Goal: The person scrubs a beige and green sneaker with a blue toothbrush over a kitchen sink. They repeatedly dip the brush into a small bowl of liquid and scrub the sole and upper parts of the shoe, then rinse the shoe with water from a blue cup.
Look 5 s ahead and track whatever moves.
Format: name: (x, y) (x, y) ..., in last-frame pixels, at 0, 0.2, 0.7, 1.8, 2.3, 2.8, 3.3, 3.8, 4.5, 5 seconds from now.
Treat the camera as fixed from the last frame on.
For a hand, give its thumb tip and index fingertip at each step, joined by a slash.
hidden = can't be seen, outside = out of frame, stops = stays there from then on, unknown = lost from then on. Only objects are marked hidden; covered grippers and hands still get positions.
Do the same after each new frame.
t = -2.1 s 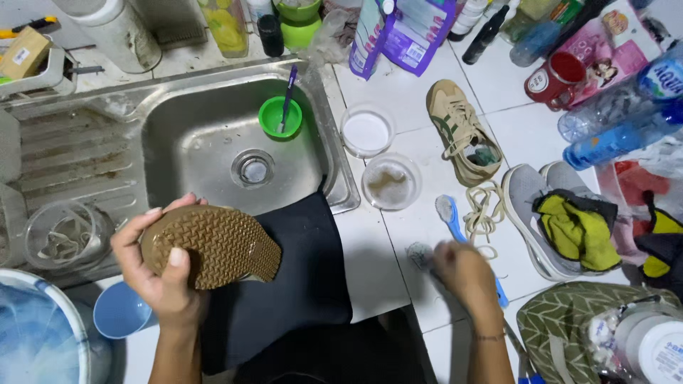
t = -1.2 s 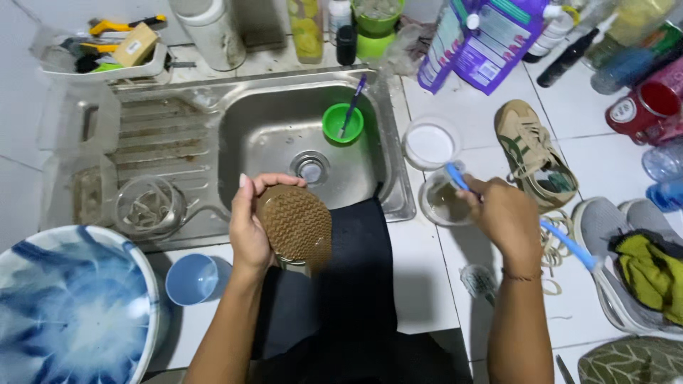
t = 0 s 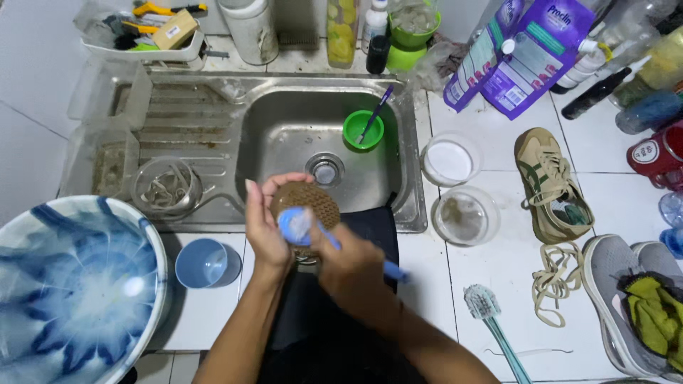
beige and green sneaker with brown sole, unlaced: (305, 217) (301, 225) (304, 217) (287, 223) (286, 228) (297, 228) (296, 234) (291, 218) (284, 216) (283, 212)
blue long-handled toothbrush: (341, 250) (342, 238) (341, 242) (340, 260) (344, 240) (363, 234) (357, 248) (344, 269) (349, 237) (347, 245)
left hand: (248, 183)/(301, 179) (245, 183)/(304, 182) (216, 194)/(297, 179) (217, 183)/(276, 183) (219, 185)/(277, 183) (237, 186)/(287, 185) (235, 203)/(261, 185) (221, 177)/(271, 171) (218, 170)/(265, 167) (222, 170)/(264, 168)
right hand: (327, 247)/(306, 217) (318, 230)/(308, 206) (308, 234)/(295, 207) (311, 258)/(305, 232) (317, 231)/(319, 212) (335, 229)/(330, 216) (331, 232)/(325, 225) (318, 265)/(315, 260) (320, 228)/(321, 225) (317, 236)/(314, 221)

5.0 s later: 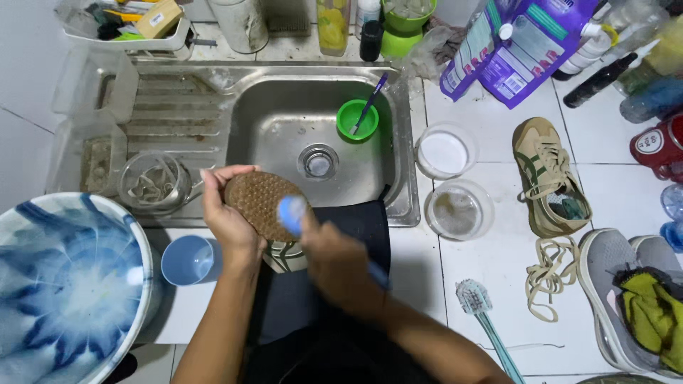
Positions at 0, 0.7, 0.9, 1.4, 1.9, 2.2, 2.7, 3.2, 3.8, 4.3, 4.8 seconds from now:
beige and green sneaker with brown sole, unlaced: (268, 212) (275, 209) (292, 222) (290, 229) (290, 249) (292, 257) (301, 264) (292, 268) (294, 263) (289, 261) (289, 260)
blue long-handled toothbrush: (334, 245) (318, 239) (366, 205) (509, 238) (513, 233) (382, 257) (336, 282) (356, 257) (351, 274) (373, 231) (348, 195)
left hand: (202, 171)/(247, 167) (200, 172)/(258, 165) (258, 179)/(273, 181) (272, 209)/(271, 189) (281, 295)/(244, 224) (285, 298)/(250, 235) (295, 324)/(258, 263) (296, 315)/(253, 259) (293, 307)/(248, 251) (284, 303)/(244, 245) (279, 302)/(248, 243)
right hand: (304, 237)/(301, 221) (305, 232)/(293, 215) (340, 200)/(333, 175) (470, 221)/(468, 226) (467, 221)/(455, 193) (335, 260)/(331, 261) (287, 296)/(286, 292) (316, 259)/(302, 239) (311, 279)/(309, 270) (325, 230)/(327, 206) (315, 208)/(331, 216)

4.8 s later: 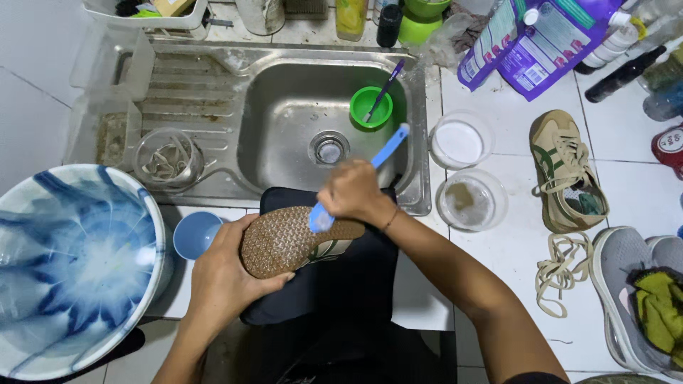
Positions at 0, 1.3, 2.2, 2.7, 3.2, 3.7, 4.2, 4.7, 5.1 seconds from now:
blue long-handled toothbrush: (360, 178) (349, 164) (338, 208) (355, 172) (322, 191) (343, 164) (426, 182) (521, 224) (514, 240)
left hand: (287, 279)/(258, 219) (293, 274)/(261, 214) (294, 280)/(257, 224) (298, 285)/(261, 229) (297, 285)/(262, 226) (296, 283)/(262, 225) (296, 294)/(253, 241) (295, 299)/(259, 237) (293, 301)/(252, 243)
right hand: (326, 189)/(341, 199) (315, 184)/(332, 197) (310, 218)/(320, 228) (323, 179)/(334, 187) (289, 215)/(305, 217) (313, 174)/(323, 180) (381, 162)/(395, 184) (480, 203)/(475, 204) (475, 216)/(473, 225)

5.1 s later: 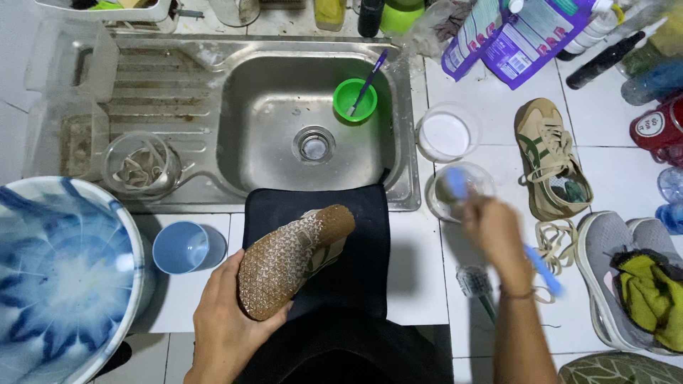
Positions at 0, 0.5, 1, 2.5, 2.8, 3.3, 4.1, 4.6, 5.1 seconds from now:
blue long-handled toothbrush: (505, 231) (384, 249) (367, 274) (379, 254) (383, 249) (388, 262) (389, 235) (387, 246) (398, 263)
left hand: (287, 309)/(240, 252) (295, 310)/(250, 259) (296, 307)/(253, 258) (298, 308)/(254, 260) (300, 308)/(258, 262) (298, 308)/(255, 258) (281, 302)/(253, 243) (281, 302)/(243, 246) (277, 305)/(243, 250)
right hand: (466, 209)/(464, 218) (359, 243)/(357, 247) (333, 275)/(314, 256) (352, 238)/(345, 205) (350, 228)/(351, 208) (361, 255)/(345, 229) (355, 220)/(349, 200) (365, 232)/(347, 223) (373, 245)/(365, 220)

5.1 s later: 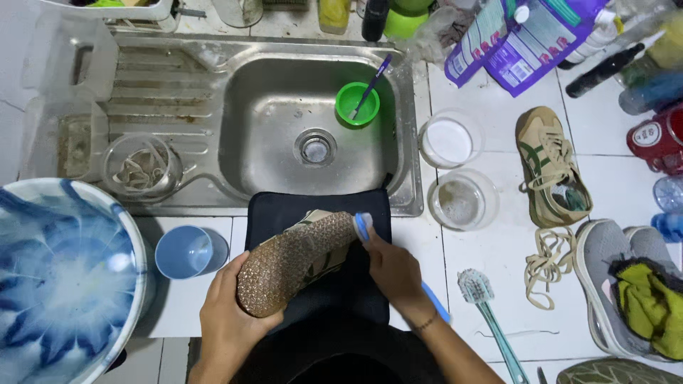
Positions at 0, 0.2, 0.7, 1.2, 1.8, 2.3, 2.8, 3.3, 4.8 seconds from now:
blue long-handled toothbrush: (401, 268) (392, 244) (375, 261) (352, 281) (383, 260) (345, 292) (365, 267) (394, 248) (388, 265)
left hand: (281, 311)/(247, 256) (283, 310)/(248, 253) (285, 311)/(249, 256) (290, 311)/(250, 259) (294, 311)/(251, 257) (296, 314)/(253, 260) (297, 317)/(252, 265) (300, 316)/(258, 265) (291, 311)/(254, 254)
right hand: (376, 250)/(367, 224) (364, 219)/(360, 205) (346, 251)/(340, 251) (327, 290)/(307, 274) (357, 243)/(347, 219) (315, 297)/(293, 292) (337, 272)/(312, 261) (359, 227)/(360, 211) (365, 259)/(341, 223)

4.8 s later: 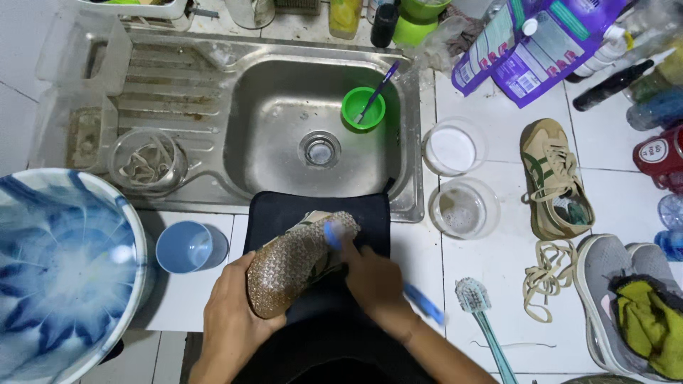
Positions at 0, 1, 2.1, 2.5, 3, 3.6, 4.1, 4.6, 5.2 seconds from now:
blue long-handled toothbrush: (384, 273) (384, 234) (401, 269) (384, 245) (386, 249) (400, 257) (375, 260) (351, 301) (389, 238)
left hand: (284, 313)/(252, 255) (279, 309)/(247, 252) (279, 310)/(244, 252) (280, 311)/(243, 256) (282, 317)/(249, 260) (282, 311)/(241, 259) (292, 312)/(249, 261) (288, 313)/(254, 260) (299, 312)/(257, 259)
right hand: (361, 265)/(340, 229) (349, 219)/(349, 199) (370, 261)/(362, 231) (350, 226)/(352, 202) (353, 231)/(356, 206) (378, 237)/(372, 233) (358, 252)/(339, 225) (326, 316)/(304, 287) (357, 217)/(358, 199)

